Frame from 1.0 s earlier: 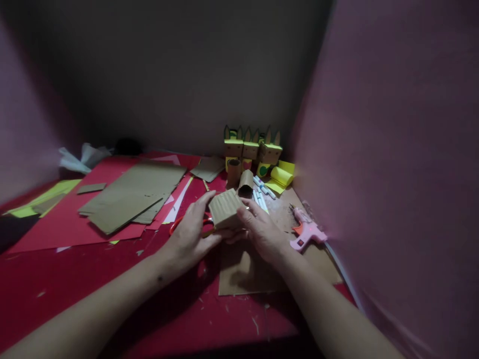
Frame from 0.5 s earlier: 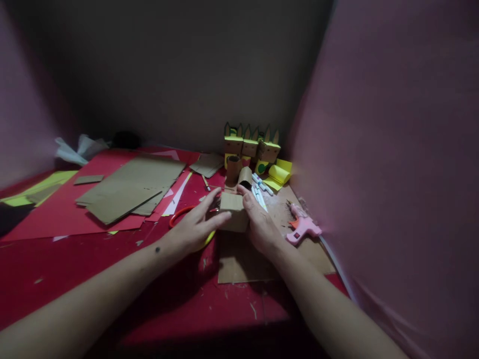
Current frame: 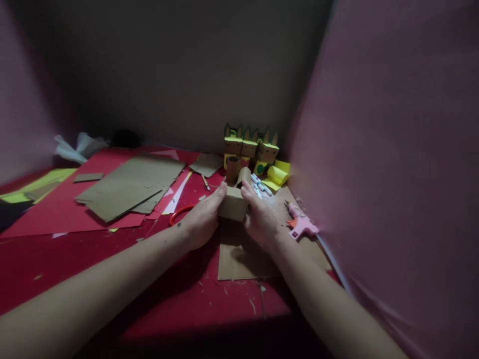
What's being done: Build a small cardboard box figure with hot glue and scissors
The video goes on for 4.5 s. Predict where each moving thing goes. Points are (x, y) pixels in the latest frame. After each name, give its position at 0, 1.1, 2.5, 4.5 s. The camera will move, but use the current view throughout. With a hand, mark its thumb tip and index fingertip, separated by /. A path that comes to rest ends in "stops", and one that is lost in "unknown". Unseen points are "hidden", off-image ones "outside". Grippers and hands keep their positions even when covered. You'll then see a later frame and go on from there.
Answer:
small cardboard box: (234, 204) (234, 209) (234, 200) (249, 187)
left hand: (225, 182)/(243, 190) (233, 198)/(236, 193) (228, 190)/(230, 188) (200, 220)/(200, 201)
right hand: (239, 187)/(234, 178) (239, 199)/(237, 191) (257, 181)/(242, 184) (234, 205)/(259, 176)

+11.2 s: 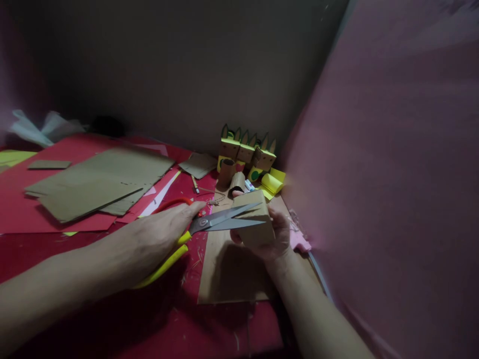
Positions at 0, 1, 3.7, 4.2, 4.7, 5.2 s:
left hand: (183, 237)/(207, 206) (181, 235)/(203, 208) (184, 234)/(202, 223) (182, 233)/(198, 218) unknown

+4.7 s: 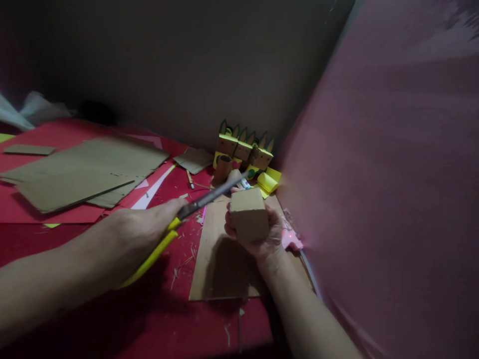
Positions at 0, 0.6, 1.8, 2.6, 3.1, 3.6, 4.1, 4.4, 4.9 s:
small cardboard box: (249, 214) (253, 215) (252, 216) (253, 215) (264, 227) (244, 219) (232, 207) (225, 208) (212, 206)
red and yellow handled scissors: (186, 228) (185, 226) hidden hidden (174, 208) (173, 210) (150, 200) stops
right hand: (263, 204)/(237, 190) (266, 204)/(237, 183) (265, 206)/(236, 186) (266, 205)/(237, 189) (276, 219)/(243, 202) (260, 220)/(244, 186) (236, 219)/(243, 186) (236, 211)/(240, 185) (229, 215)/(227, 187)

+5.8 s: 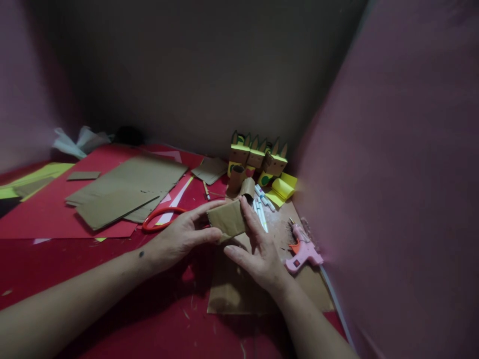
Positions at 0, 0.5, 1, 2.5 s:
small cardboard box: (227, 220) (239, 224) (232, 230) (234, 232)
left hand: (227, 232)/(231, 203) (228, 226)/(233, 210) (227, 248)/(234, 202) (232, 249)/(233, 215)
right hand: (224, 249)/(241, 198) (219, 248)/(245, 209) (217, 266)/(238, 212) (223, 253)/(236, 217)

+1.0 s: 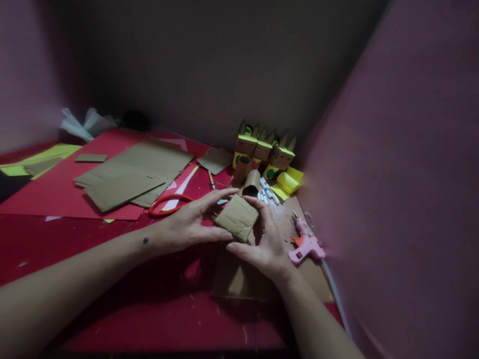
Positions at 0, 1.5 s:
left hand: (233, 235)/(240, 191) (238, 236)/(239, 204)
right hand: (223, 252)/(244, 201) (228, 240)/(242, 207)

